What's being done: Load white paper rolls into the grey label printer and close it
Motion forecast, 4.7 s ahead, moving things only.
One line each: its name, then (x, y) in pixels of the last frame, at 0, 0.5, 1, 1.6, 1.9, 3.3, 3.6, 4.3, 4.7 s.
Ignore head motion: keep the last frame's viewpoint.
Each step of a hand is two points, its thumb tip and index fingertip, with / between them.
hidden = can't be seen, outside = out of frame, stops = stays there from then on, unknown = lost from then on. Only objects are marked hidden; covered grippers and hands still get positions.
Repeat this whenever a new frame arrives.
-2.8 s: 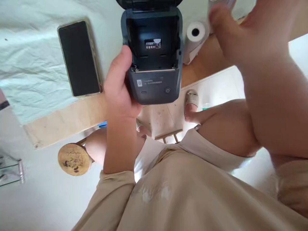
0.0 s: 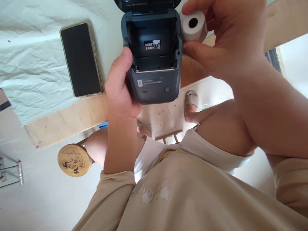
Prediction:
thick white paper roll with narrow core: (194, 28) (191, 33) (192, 32) (196, 23) (195, 26) (203, 15) (195, 31) (171, 74) hidden
left hand: (126, 44)/(155, 44) (128, 45)/(155, 44) (128, 45)/(154, 45) (129, 45)/(152, 46) (124, 45)/(151, 46) (126, 43)/(149, 44) (128, 45)/(149, 47) (129, 45)/(149, 50) (137, 48)/(147, 48)
right hand: (187, 51)/(181, 21) (185, 50)/(182, 26) (185, 49)/(182, 25) (192, 47)/(190, 7) (190, 50)/(185, 17) (212, 13)/(209, 3) unknown

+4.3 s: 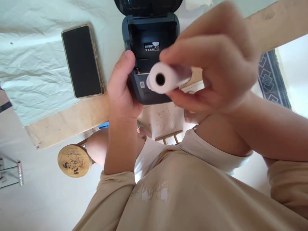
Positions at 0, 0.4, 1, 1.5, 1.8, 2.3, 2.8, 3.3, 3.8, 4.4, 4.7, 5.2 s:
grey label printer: (151, 56) (154, 59) (155, 60) (155, 61) (156, 61) (156, 61) (156, 61) (156, 61) (155, 61) (154, 60) (154, 61) (158, 62)
thick white paper roll with narrow core: (169, 76) (173, 47) (166, 60) (164, 64) (164, 64) (164, 65) (164, 66) (164, 65) (162, 62) (159, 62) (160, 62) (162, 55)
left hand: (129, 47)/(149, 52) (137, 50)/(147, 50) (140, 53)/(149, 53) (140, 52)/(148, 52) (140, 52)/(148, 52) (141, 54)/(149, 52) (142, 51)/(148, 53) (140, 52)/(148, 54) (140, 53)/(149, 52) (136, 50)/(146, 54) (136, 50)/(148, 54) (141, 54)/(150, 53)
right hand: (174, 75)/(150, 52) (185, 67)/(171, 20) (176, 70)/(165, 51) (183, 69)/(164, 59) (177, 73)/(166, 63) (179, 76)/(167, 67) (178, 75)/(164, 72) (178, 76)/(165, 73) (177, 78)/(165, 66) (177, 73)/(164, 66) (177, 73)/(160, 59) (181, 62)/(171, 30)

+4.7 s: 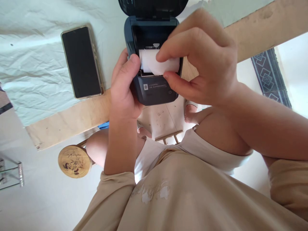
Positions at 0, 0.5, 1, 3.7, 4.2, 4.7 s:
grey label printer: (153, 60) (157, 62) (156, 62) (154, 60) (150, 62) (160, 63)
left hand: (134, 50)/(146, 54) (140, 54)/(148, 52) (141, 53)/(150, 52) (121, 41)/(158, 56) (114, 46)/(143, 46) (132, 42)/(153, 59)
right hand: (176, 72)/(159, 59) (180, 61)/(169, 30) (185, 53)/(173, 32) (160, 76)/(167, 10) (165, 81)/outside (198, 13)/(186, 20)

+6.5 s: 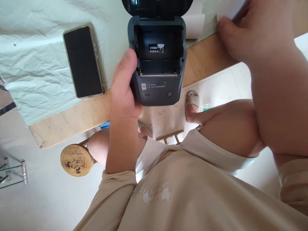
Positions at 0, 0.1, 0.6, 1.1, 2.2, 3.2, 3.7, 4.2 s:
thick white paper roll with narrow core: hidden (231, 8) (238, 7) stops
thin white paper roll with wide core: (194, 26) (194, 26) (187, 45) (198, 39) (196, 40) hidden hidden hidden
left hand: (127, 45)/(151, 48) (127, 45)/(151, 49) (124, 44)/(158, 45) (124, 43)/(151, 42) (127, 45)/(152, 45) (136, 42)/(150, 54) (137, 46)/(153, 49) (142, 47)/(155, 50)

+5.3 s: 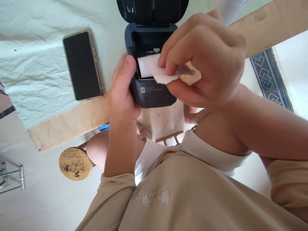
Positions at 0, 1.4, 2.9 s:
grey label printer: (152, 65) (150, 62) (148, 56)
thin white paper roll with wide core: (156, 66) (156, 89) (157, 91)
left hand: (112, 42)/(144, 65) (149, 76)/(132, 40) (146, 61)/(134, 28)
right hand: (175, 79)/(169, 70) (180, 42)/(167, 4) (168, 66)/(152, 12)

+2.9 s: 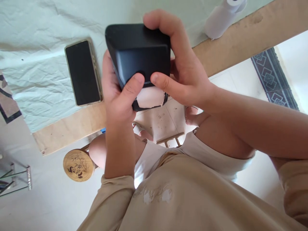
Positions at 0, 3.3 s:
grey label printer: (141, 65) (133, 67)
thin white paper roll with wide core: (151, 98) (191, 32)
left hand: (138, 71)/(126, 40) (93, 45)/(128, 53)
right hand: (159, 75)/(143, 25) (175, 53)/(177, 41)

